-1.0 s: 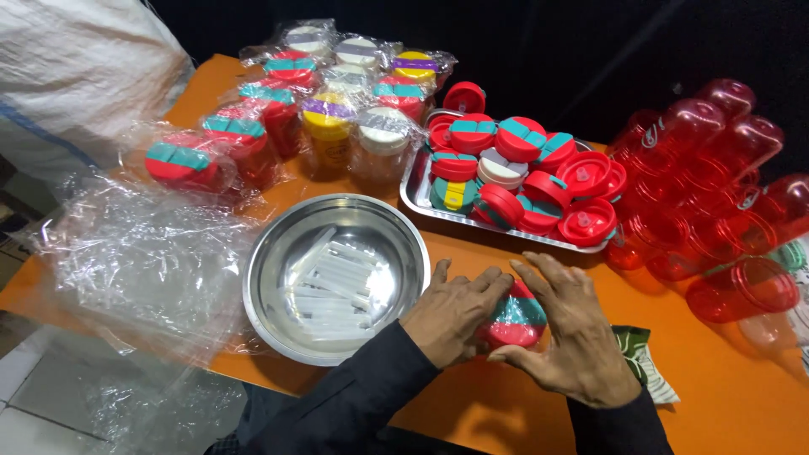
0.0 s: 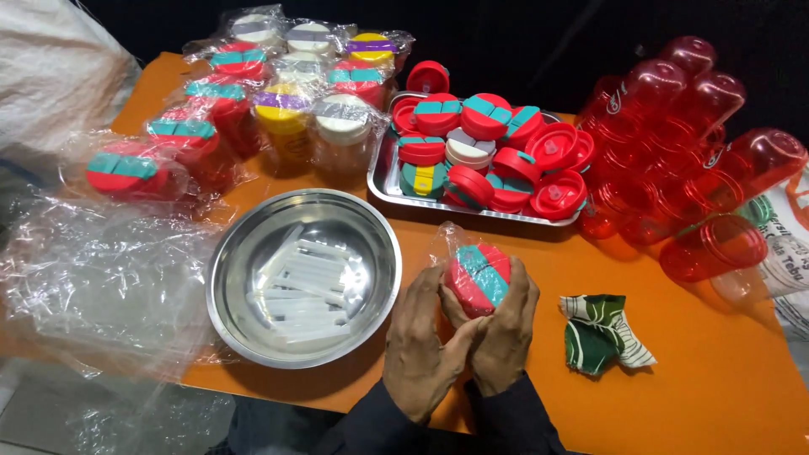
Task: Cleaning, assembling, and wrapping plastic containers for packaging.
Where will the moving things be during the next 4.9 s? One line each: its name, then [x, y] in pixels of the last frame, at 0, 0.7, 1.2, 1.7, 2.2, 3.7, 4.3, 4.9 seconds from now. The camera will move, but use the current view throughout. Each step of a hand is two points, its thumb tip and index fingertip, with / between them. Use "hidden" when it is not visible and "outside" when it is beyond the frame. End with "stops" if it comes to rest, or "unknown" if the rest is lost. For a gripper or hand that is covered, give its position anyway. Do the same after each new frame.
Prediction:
plastic-wrapped red container with red and teal lid: [478, 283] [486, 289] [485, 300] [485, 297] [405, 164] [242, 150] [249, 147] [251, 149]
left hand: [485, 316]/[444, 262] [494, 330]/[476, 258] [480, 325]/[477, 262] [473, 324]/[481, 250] [387, 217]/[354, 105] [265, 177]/[216, 131] [274, 174]/[217, 131] [282, 183]/[208, 131]
right hand: [446, 288]/[516, 258] [518, 351]/[526, 302] [477, 352]/[480, 246] [483, 331]/[488, 256] [398, 212]/[420, 112] [277, 150]/[273, 129] [302, 129]/[279, 121] [319, 127]/[299, 108]

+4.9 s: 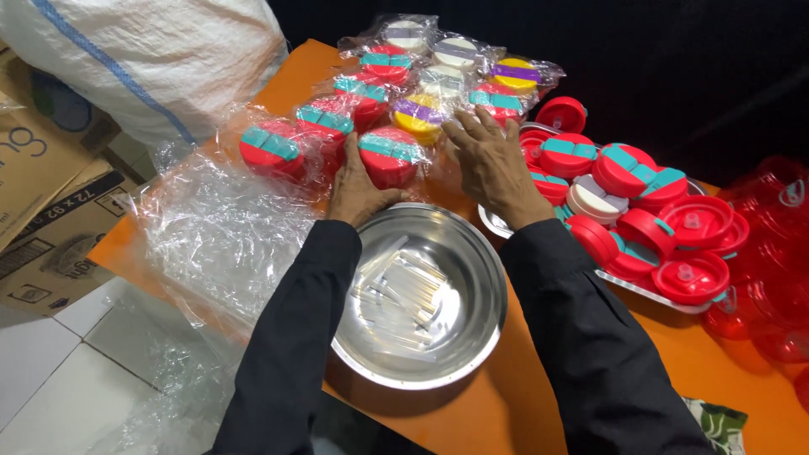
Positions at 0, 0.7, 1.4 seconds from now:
round steel bowl of straws: [413, 296] [414, 302] [409, 316]
left hand: [407, 198]/[354, 133] [404, 197]/[341, 141] [398, 211]/[349, 160]
right hand: [459, 153]/[445, 130] [464, 233]/[456, 220] [470, 248]/[465, 234]

